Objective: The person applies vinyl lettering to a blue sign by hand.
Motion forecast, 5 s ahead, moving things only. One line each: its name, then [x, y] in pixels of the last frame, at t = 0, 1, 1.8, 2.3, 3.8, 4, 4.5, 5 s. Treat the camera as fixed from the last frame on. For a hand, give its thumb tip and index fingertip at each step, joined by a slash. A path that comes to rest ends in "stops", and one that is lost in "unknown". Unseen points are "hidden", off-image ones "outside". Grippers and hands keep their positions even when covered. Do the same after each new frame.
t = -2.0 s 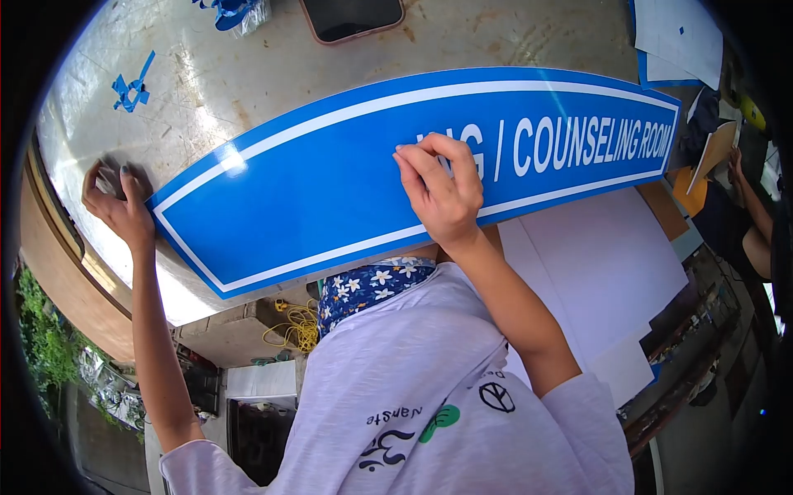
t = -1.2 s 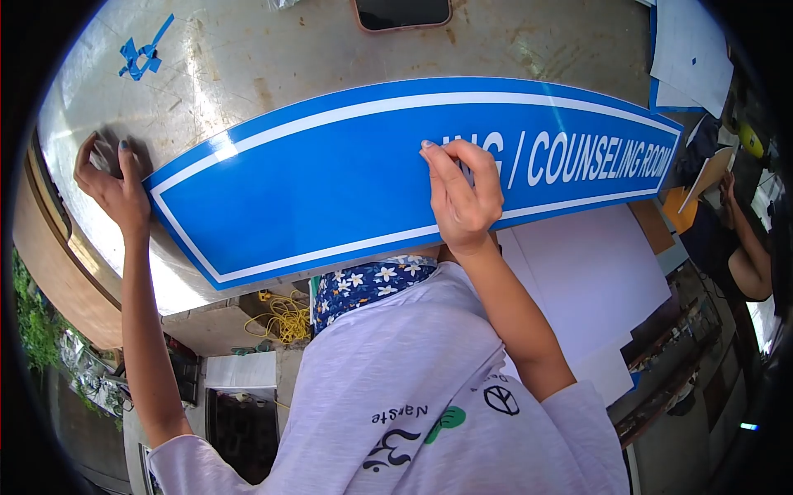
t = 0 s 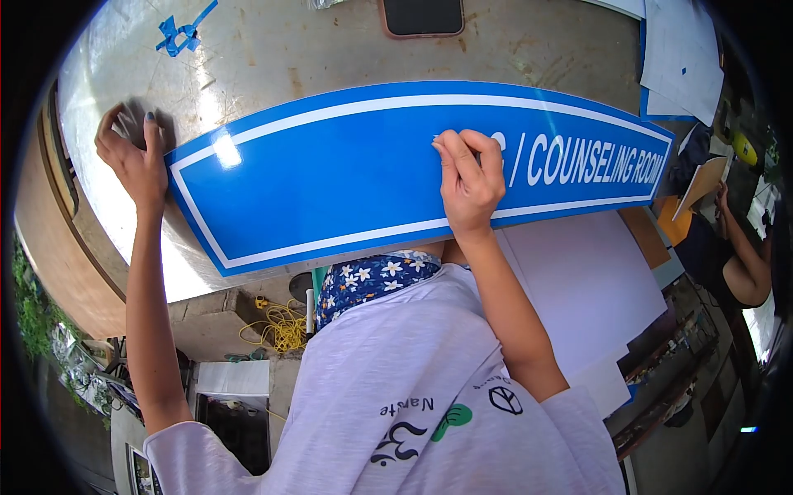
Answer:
right hand: [434, 144]/[444, 133] [436, 139]/[443, 133] [435, 144]/[442, 138] [438, 138]/[443, 136] [440, 133]/[441, 130] [438, 136]/[443, 136] [453, 134]/[452, 133] [442, 142]/[445, 140]

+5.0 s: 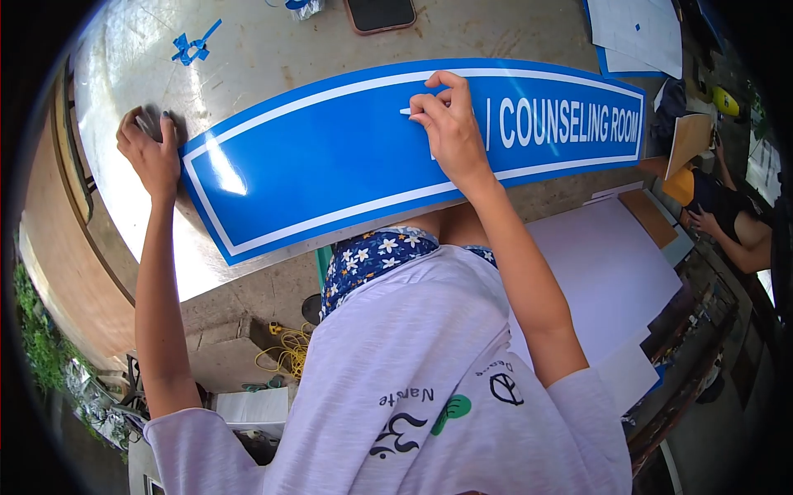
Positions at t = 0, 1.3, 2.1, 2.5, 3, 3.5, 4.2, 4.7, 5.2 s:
clump of blue vinyl scraps: [302, 5] [302, 5] [302, 5] [302, 5] [302, 5] [302, 5] outside outside outside
small blue vinyl strip: [406, 113] [418, 157] [421, 155] [417, 154] [417, 113] outside hidden hidden hidden
right hand: [415, 114]/[416, 111] [429, 164]/[429, 161] [438, 150]/[435, 148] [426, 124]/[427, 125] [429, 101]/[431, 101] outside outside outside [276, 14]/outside

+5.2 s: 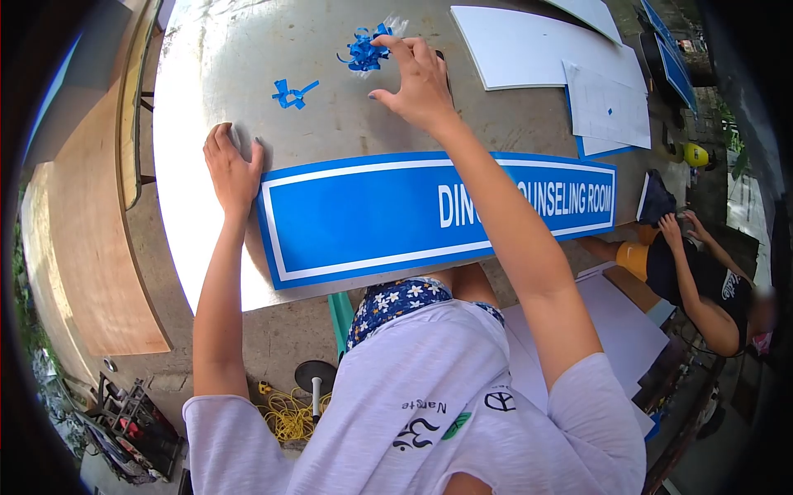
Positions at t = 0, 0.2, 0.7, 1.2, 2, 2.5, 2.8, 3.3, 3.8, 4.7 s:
clump of blue vinyl scraps: [368, 51] [370, 67] [374, 98] [366, 106] [367, 112] stops
right hand: [372, 96]/[376, 46] [373, 80]/[382, 48] [378, 90]/[384, 83] [374, 101]/[384, 74] [373, 154]/[381, 109] [470, 214]/[470, 207] [440, 256]/[441, 246] [432, 198]/[438, 190] [430, 202]/[435, 188] [431, 195]/[438, 185]

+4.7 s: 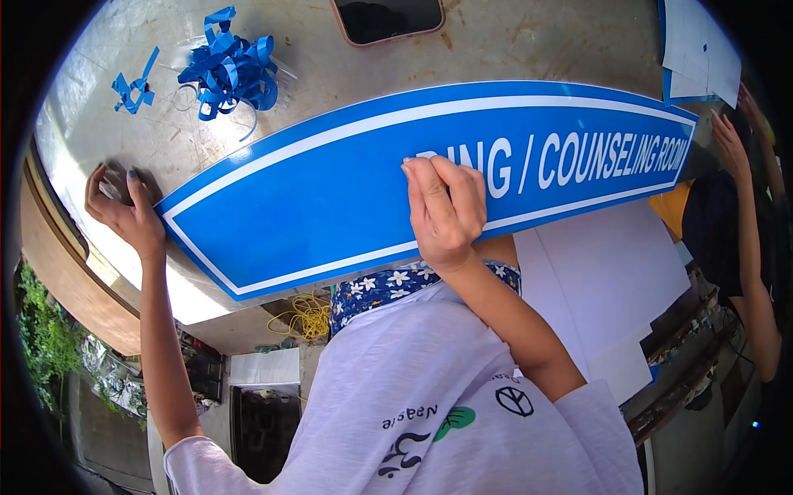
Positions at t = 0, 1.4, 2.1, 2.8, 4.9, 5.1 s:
small blue vinyl strip: hidden hidden [401, 163] [394, 163] [397, 203] [398, 203]
right hand: [404, 169]/[412, 156] [406, 163]/[410, 157] [423, 168]/[424, 163] [401, 157]/[404, 157] [420, 200]/[409, 195] [418, 202]/[413, 199]

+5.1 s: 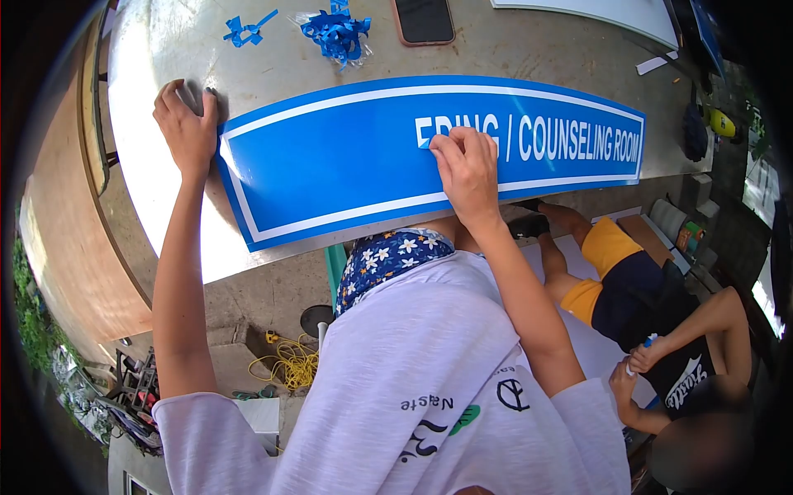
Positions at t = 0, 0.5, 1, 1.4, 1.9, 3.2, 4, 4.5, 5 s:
small blue vinyl strip: [425, 144] [427, 150] [430, 173] [439, 174] [448, 184] [547, 288] [543, 290] [400, 79] hidden
right hand: [437, 151]/[435, 143] [438, 160]/[440, 156] [444, 185]/[446, 183] [456, 185]/[459, 181] [462, 196]/[464, 191] [550, 288]/[556, 284] [550, 291]/[557, 289] [564, 298]/[606, 287] [564, 301]/[596, 291]

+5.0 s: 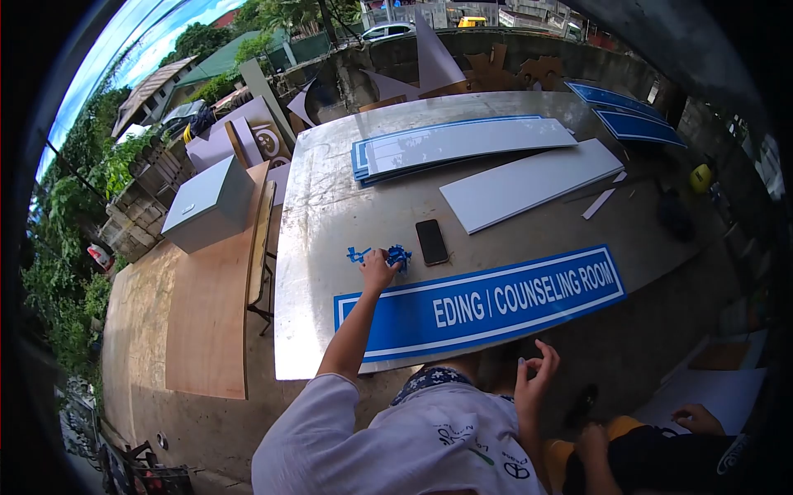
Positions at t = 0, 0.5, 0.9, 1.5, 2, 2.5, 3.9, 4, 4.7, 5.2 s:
left hand: [399, 263]/[386, 256] [405, 271]/[381, 250] [423, 290]/[404, 269] [520, 393]/[520, 384] [510, 400]/[518, 390] [507, 401]/[516, 394] [332, 328]/[318, 319] stops
right hand: [524, 362]/[540, 342] [520, 365]/[533, 347] [515, 370]/[525, 352] [480, 393]/[497, 359] unknown

